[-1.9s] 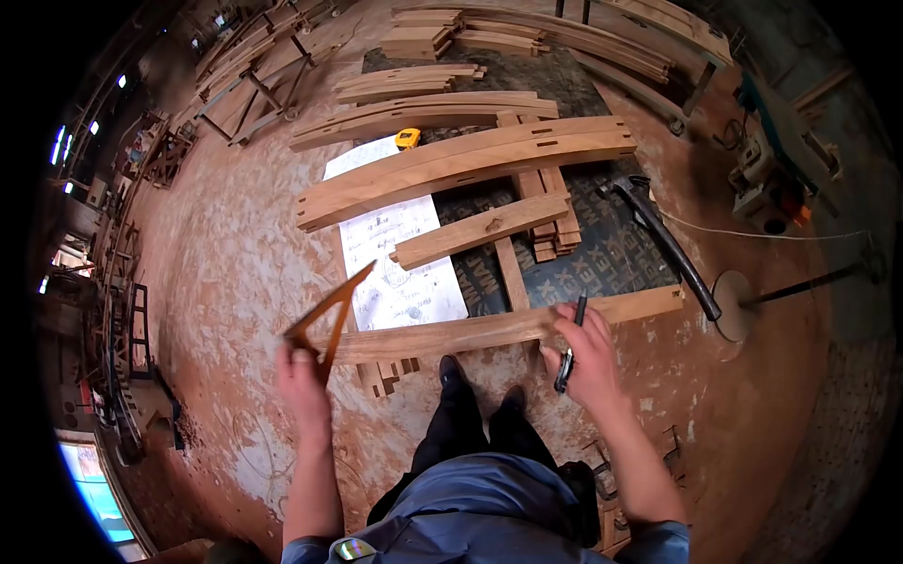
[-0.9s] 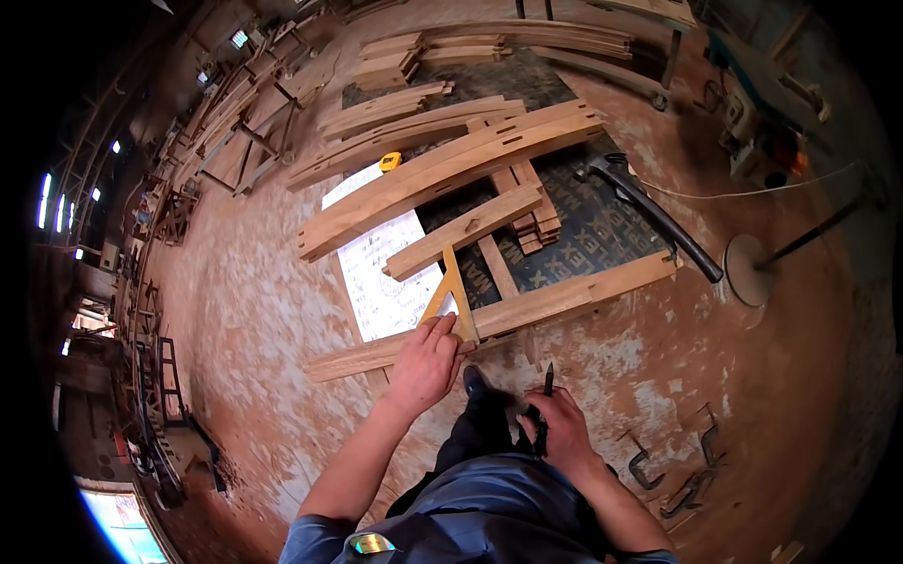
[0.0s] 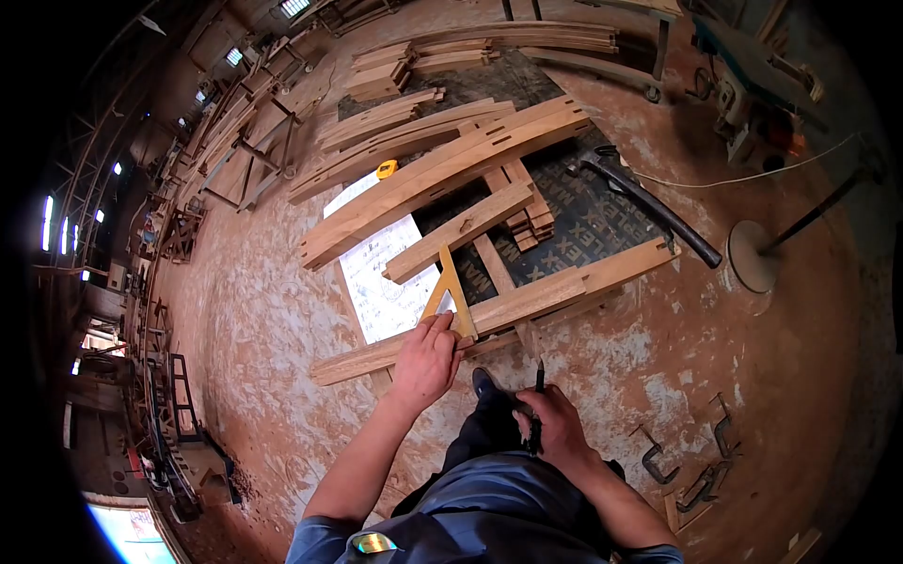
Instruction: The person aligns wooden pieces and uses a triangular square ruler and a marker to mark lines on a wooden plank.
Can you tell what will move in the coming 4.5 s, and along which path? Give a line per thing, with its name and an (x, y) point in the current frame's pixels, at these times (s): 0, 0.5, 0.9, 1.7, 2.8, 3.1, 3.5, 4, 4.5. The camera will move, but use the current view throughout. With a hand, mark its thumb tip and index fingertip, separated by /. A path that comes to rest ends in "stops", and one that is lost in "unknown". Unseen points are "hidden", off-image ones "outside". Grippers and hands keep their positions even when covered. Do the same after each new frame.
yellow triangular square ruler: (446, 298) (446, 297) (446, 297) (446, 295) (443, 299) (455, 292) (461, 289) stops
black marker pen: (538, 406) (537, 404) (544, 397) (507, 316) (562, 304) (571, 307) (583, 346) (583, 357) (579, 356)
right hand: (519, 414)/(522, 395) (519, 413)/(522, 393) (527, 392)/(527, 375) (484, 315)/(489, 305) (548, 312)/(549, 284) (556, 313)/(561, 286) (563, 342)/(571, 321) (562, 351)/(570, 335) (558, 350)/(565, 334)

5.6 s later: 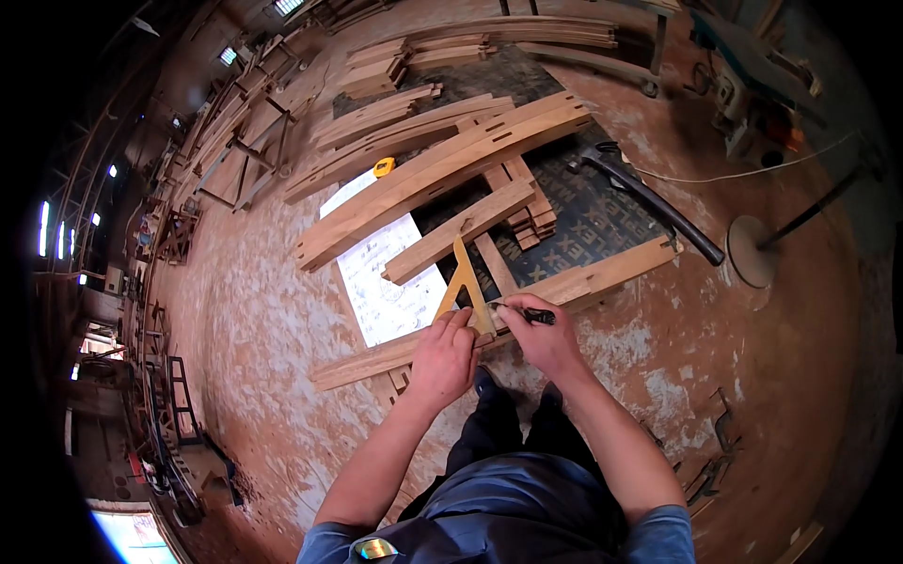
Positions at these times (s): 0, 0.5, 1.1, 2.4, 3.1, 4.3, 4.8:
yellow triangular square ruler: (464, 289) (463, 290) (362, 329) stops
black marker pen: (526, 312) (551, 340) (569, 351) (502, 464) (503, 462) (490, 443) (438, 381)
left hand: (476, 350)/(470, 334) (474, 351)/(469, 334) (379, 379)/(374, 367) stops
right hand: (503, 309)/(505, 306) (526, 340)/(526, 336) (550, 351)/(553, 332) (488, 460)/(494, 448) (489, 459)/(497, 448) (473, 440)/(479, 428) (412, 379)/(419, 368)

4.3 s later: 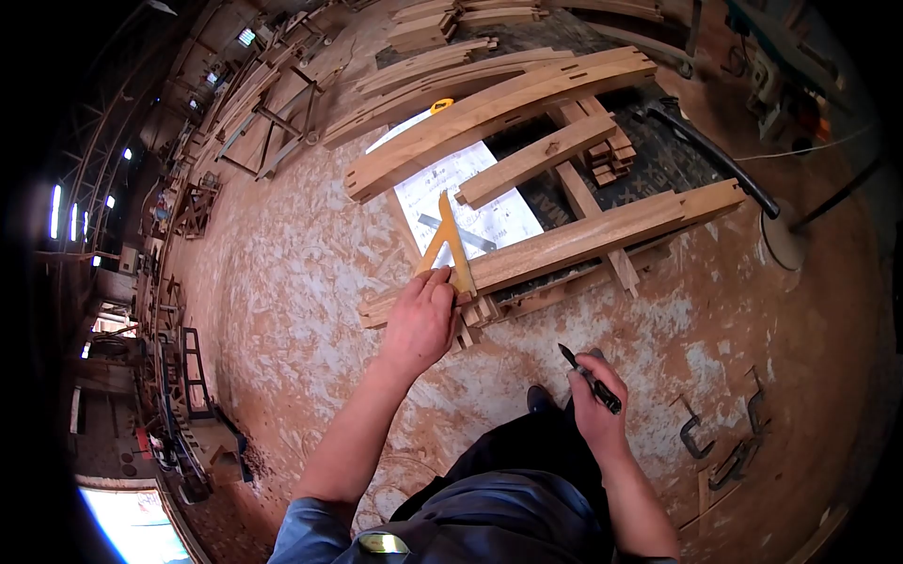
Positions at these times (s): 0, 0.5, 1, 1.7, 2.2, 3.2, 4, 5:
yellow triangular square ruler: (446, 247) (445, 244) (442, 244) (438, 248) (415, 260) (430, 254) stops
black marker pen: (590, 378) (545, 294) (503, 272) (530, 342) (553, 373) (553, 375) (551, 373) (510, 300)
left hand: (456, 308)/(447, 289) (456, 306)/(448, 289) (453, 307)/(449, 291) (442, 309)/(438, 293) (424, 316)/(415, 302) (441, 310)/(431, 298) stops
right hand: (570, 376)/(577, 361) (514, 292)/(520, 280) (477, 270)/(483, 263) (507, 342)/(513, 326) (533, 373)/(540, 357) (534, 374)/(538, 362) (532, 371)/(536, 360) (484, 297)/(491, 287)

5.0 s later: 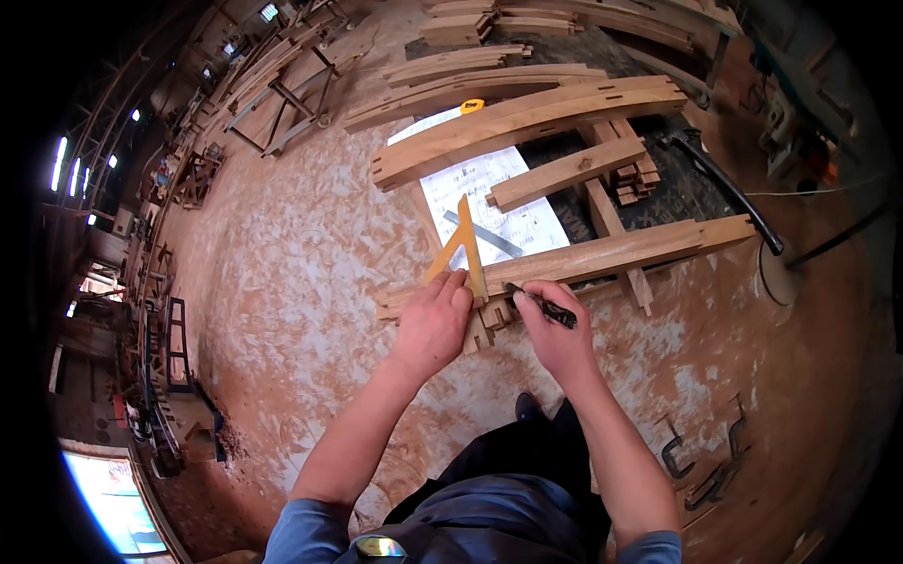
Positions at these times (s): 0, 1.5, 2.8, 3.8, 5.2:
yellow triangular square ruler: (461, 250) (420, 218) (461, 250) stops
black marker pen: (543, 306) (609, 407) (605, 409) (590, 390) (522, 277)
left hand: (462, 308)/(462, 293) (423, 269)/(415, 253) (458, 309)/(457, 295) stops
right hand: (519, 300)/(525, 291) (596, 399)/(595, 394) (589, 402)/(588, 397) (576, 384)/(575, 378) (496, 275)/(502, 268)

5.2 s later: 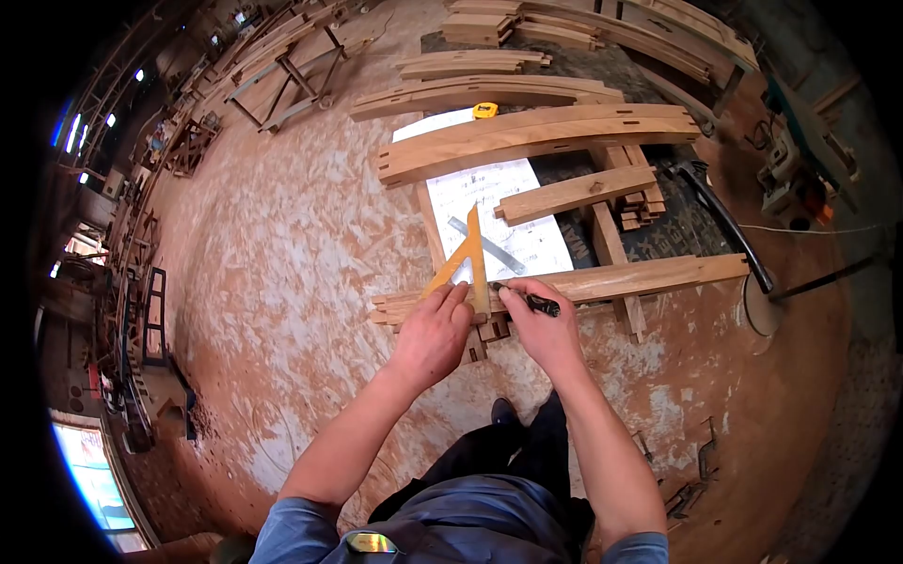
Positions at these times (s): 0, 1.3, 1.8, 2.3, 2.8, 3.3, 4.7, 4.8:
yellow triangular square ruler: (468, 259) (468, 261) (433, 229) (470, 202) (476, 191) stops
black marker pen: (529, 299) (535, 319) (607, 404) (657, 451) (669, 429) (679, 411) (508, 241) (491, 241)
short steel ruler: (488, 245) (488, 245) (488, 245) (488, 245) (488, 245) (492, 254) (469, 258) (469, 258)
left hand: (466, 325)/(460, 311) (465, 325)/(461, 311) (439, 298)/(436, 274) (457, 237)/(459, 234) (471, 230)/(475, 224) (479, 246)/(476, 246) (517, 377)/(509, 344) (504, 379)/(496, 349)
right hand: (504, 294)/(509, 287) (510, 315)/(513, 311) (591, 399)/(591, 392) (651, 445)/(652, 439) (662, 424)/(662, 419) (670, 406)/(671, 398) (528, 246)/(534, 241) (509, 248)/(516, 243)

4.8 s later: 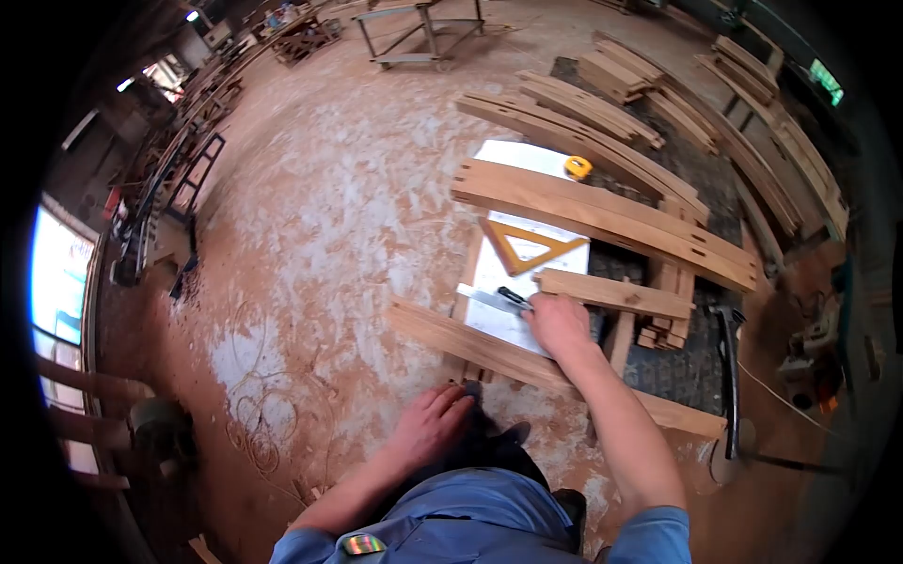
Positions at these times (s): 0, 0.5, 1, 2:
long wooden plank: (543, 372) (543, 372) (540, 384) (575, 386)
left hand: (464, 423)/(471, 398) (408, 355)/(408, 321) (443, 360)/(458, 308) (462, 367)/(479, 336)
right hand: (529, 318)/(537, 316) (525, 303)/(529, 301) (570, 352)/(575, 346) (563, 412)/(559, 405)

